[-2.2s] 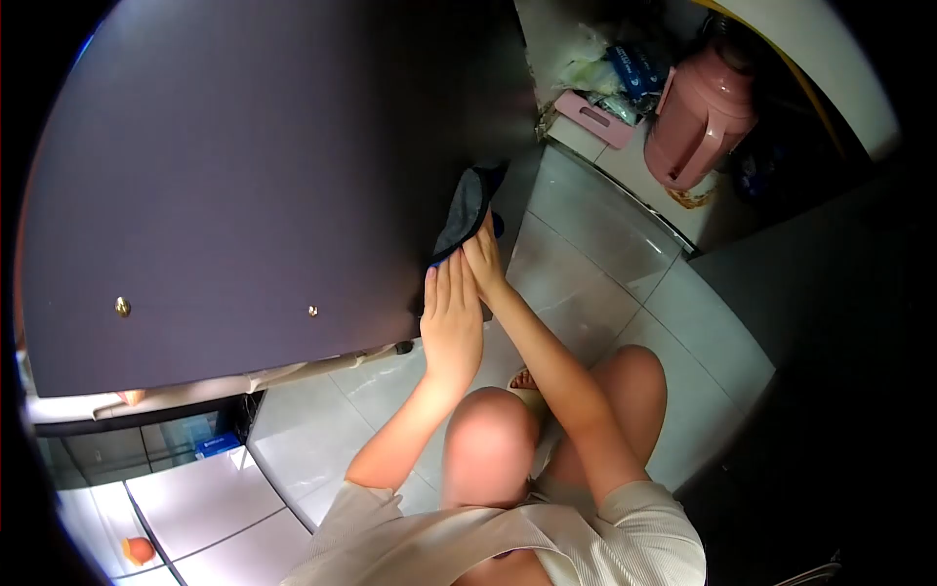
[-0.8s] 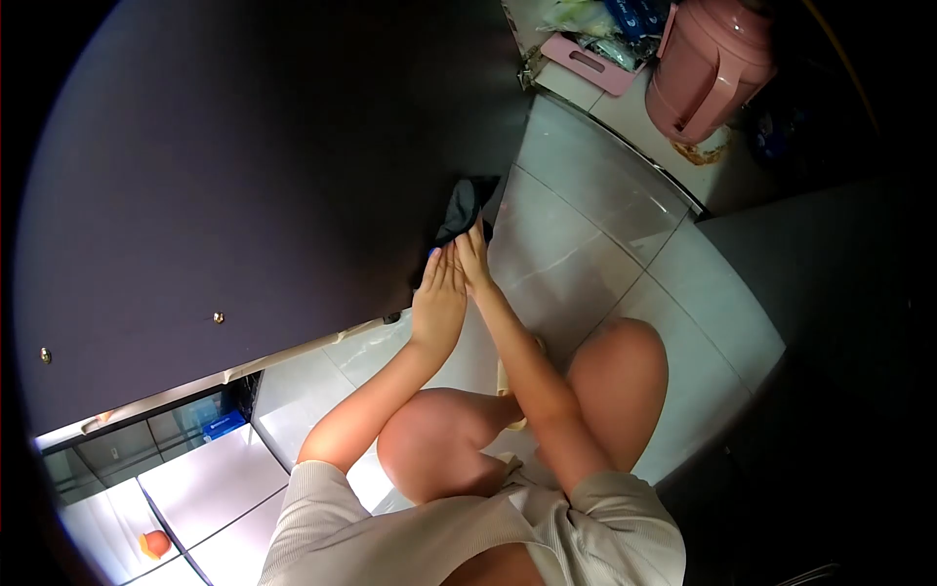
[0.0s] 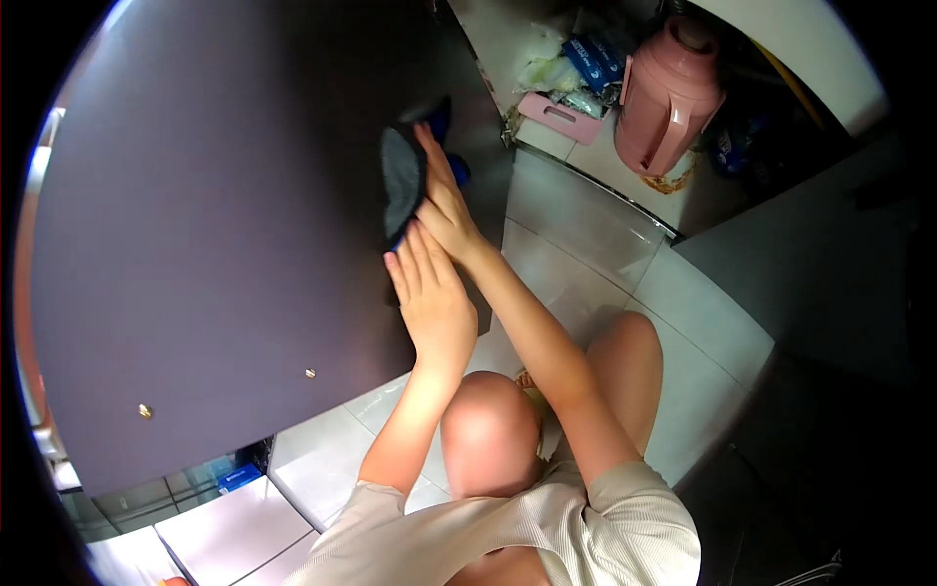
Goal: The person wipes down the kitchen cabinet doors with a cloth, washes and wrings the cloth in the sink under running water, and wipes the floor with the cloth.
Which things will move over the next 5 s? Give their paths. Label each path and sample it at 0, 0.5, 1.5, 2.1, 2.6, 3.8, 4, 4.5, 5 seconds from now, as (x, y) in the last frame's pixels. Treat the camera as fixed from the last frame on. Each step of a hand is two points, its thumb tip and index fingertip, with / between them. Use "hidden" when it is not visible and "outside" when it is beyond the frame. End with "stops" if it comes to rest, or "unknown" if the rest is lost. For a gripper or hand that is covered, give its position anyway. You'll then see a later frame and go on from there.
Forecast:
blue and grey cloth: (410, 173) (448, 152) (450, 76) (479, 107) (501, 164) (483, 193) (484, 193) (485, 194) (482, 182)
left hand: (442, 278)/(420, 225) (464, 229)/(448, 182) (481, 139)/(458, 99) (497, 161)/(481, 126) (511, 205)/(501, 177) (488, 249)/(476, 209) (491, 251)/(481, 210) (495, 252)/(486, 216) (500, 237)/(487, 198)
right hand: (411, 193)/(404, 146) (446, 168)/(446, 132) (449, 88)/(448, 60) (477, 119)/(476, 101) (495, 180)/(494, 160) (472, 218)/(477, 192) (485, 228)/(491, 202) (479, 187)/(486, 159) (487, 201)/(493, 175)

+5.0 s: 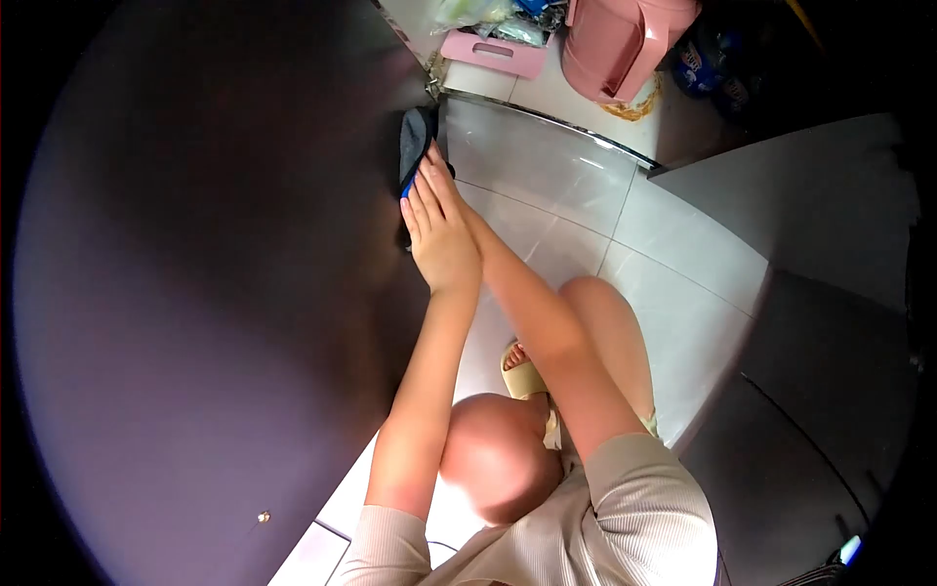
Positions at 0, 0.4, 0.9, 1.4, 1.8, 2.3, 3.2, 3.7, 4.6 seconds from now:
blue and grey cloth: (416, 152) (447, 208) (400, 222) (450, 279) (396, 346) (289, 492) hidden hidden hidden
dark grey cabinet door: (220, 256) (220, 256) (220, 256) (220, 256) (220, 256) (165, 314) hidden hidden hidden
left hand: (454, 216)/(428, 172) (469, 258)/(455, 218) (444, 314)/(422, 272) (465, 329)/(454, 293) (418, 414)/(438, 381) (358, 455)/(266, 462) unknown
right hand: (428, 174)/(428, 139) (446, 228)/(443, 204) (399, 231)/(392, 190) (429, 308)/(440, 278) (383, 375)/(364, 330) outside/(275, 580) unknown

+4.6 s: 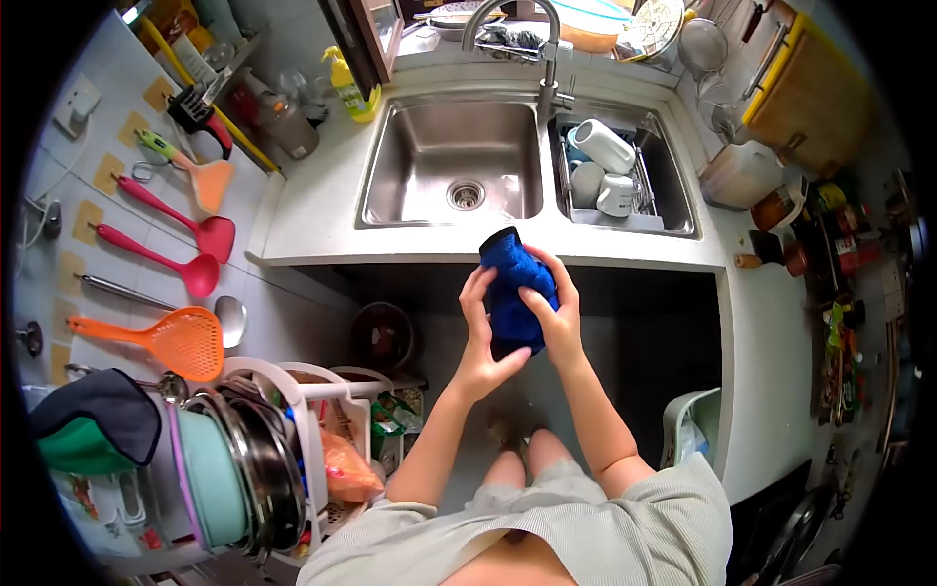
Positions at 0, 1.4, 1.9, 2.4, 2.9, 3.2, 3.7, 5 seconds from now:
blue and grey cloth: (515, 290) (488, 130) (468, 99) (481, 90) (477, 82) (479, 84) (469, 93) (454, 139)
left hand: (522, 346)/(483, 266) (442, 110)/(475, 104) (432, 83)/(460, 78) (445, 71)/(469, 71) (446, 66)/(470, 63) (447, 66)/(470, 61) (439, 76)/(462, 72) (428, 142)/(412, 126)
right hand: (523, 292)/(524, 252) (556, 106)/(550, 98) (566, 82)/(584, 98) (564, 94)/(570, 108) (566, 98)/(572, 110) (567, 100)/(576, 111) (547, 77)/(556, 98) (486, 129)/(492, 129)

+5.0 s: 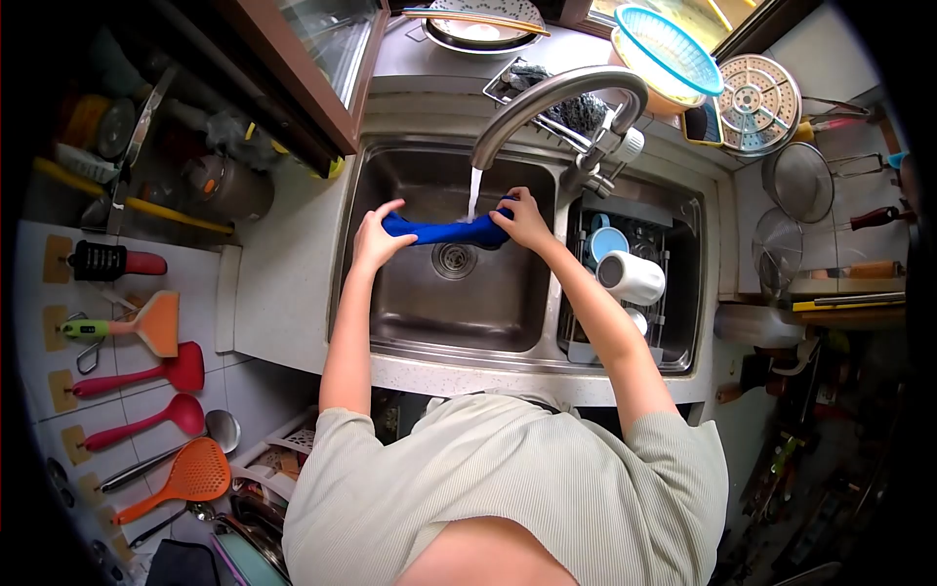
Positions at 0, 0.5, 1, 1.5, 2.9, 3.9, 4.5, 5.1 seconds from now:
blue and grey cloth: (447, 230) (470, 246) (480, 246) (467, 239) (474, 222) (458, 215) (450, 223) (468, 241)
left hand: (412, 238)/(391, 205) (438, 214)/(441, 225) (466, 210)/(478, 219) (465, 201)/(470, 207) (475, 174)/(479, 182) (450, 180)/(459, 189) (445, 187)/(442, 180) (453, 199)/(465, 202)
right hand: (491, 215)/(498, 210) (483, 217)/(482, 222) (466, 207)/(476, 206) (578, 182)/(589, 176) (616, 163)/(633, 154) (453, 190)/(462, 199) (490, 225)/(473, 227) (461, 191)/(472, 196)

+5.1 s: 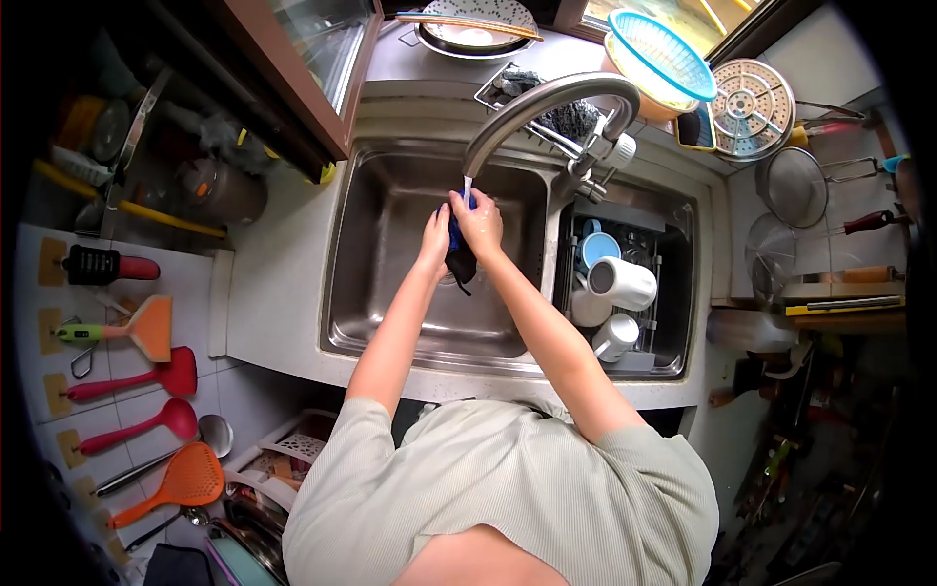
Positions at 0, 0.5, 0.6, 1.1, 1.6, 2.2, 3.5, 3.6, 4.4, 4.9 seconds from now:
blue and grey cloth: (460, 246) (443, 231) (441, 226) (456, 231) (458, 237) (452, 232) (467, 239) (467, 237) (460, 226) (455, 244)
left hand: (445, 204)/(457, 207) (412, 214)/(409, 201) (416, 222)/(411, 212) (431, 214)/(436, 215) (451, 199)/(467, 210) (454, 213)/(461, 211) (483, 253)/(472, 244) (483, 250)/(472, 234) (487, 237)/(481, 233) (479, 264)/(469, 255)
right hand: (453, 196)/(464, 201) (485, 225)/(485, 214) (481, 241)/(483, 222) (484, 208)/(478, 208) (456, 201)/(463, 208) (460, 251)/(453, 230) (449, 208)/(461, 210) (449, 208)/(461, 206) (635, 160)/(617, 145) (495, 213)/(515, 183)

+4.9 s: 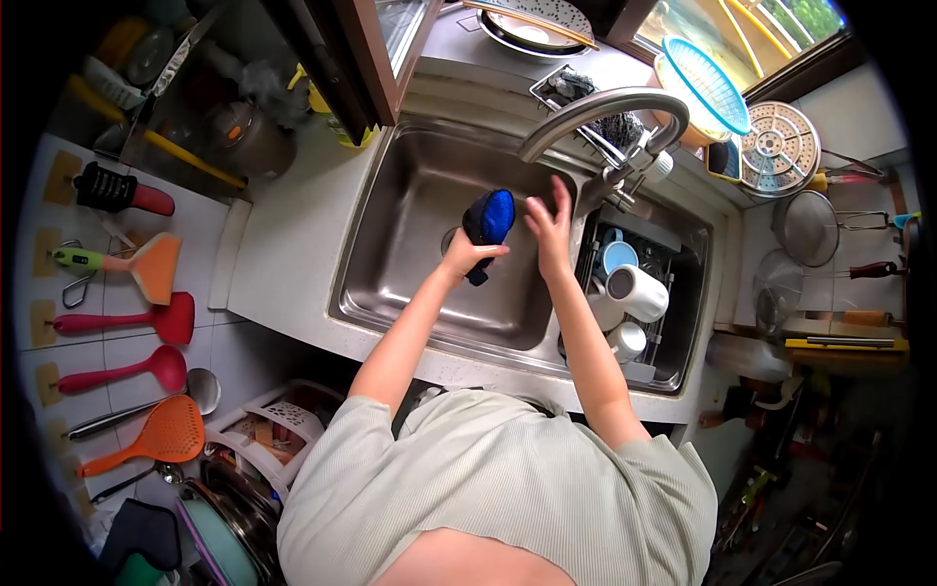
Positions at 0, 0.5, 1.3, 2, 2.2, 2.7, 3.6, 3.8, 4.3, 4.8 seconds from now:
blue and grey cloth: (488, 227) (481, 247) (474, 261) (504, 226) (510, 231) (494, 259) (505, 231) (509, 240) (492, 242) (506, 262)
left hand: (509, 251)/(499, 241) (501, 268)/(491, 253) (478, 238)/(505, 239) (483, 212)/(476, 201) (496, 223)/(502, 227) (524, 309)/(522, 302) (514, 278)/(515, 274) (508, 282)/(528, 286) (472, 210)/(510, 225) (498, 242)/(505, 236)
right hand: (533, 203)/(555, 178) (457, 235)/(463, 229) (461, 256)/(460, 235) (530, 195)/(530, 188) (510, 196)/(507, 208) (471, 264)/(469, 264) (484, 211)/(486, 223) (499, 211)/(494, 215) (481, 243)/(479, 231) (473, 288)/(481, 278)

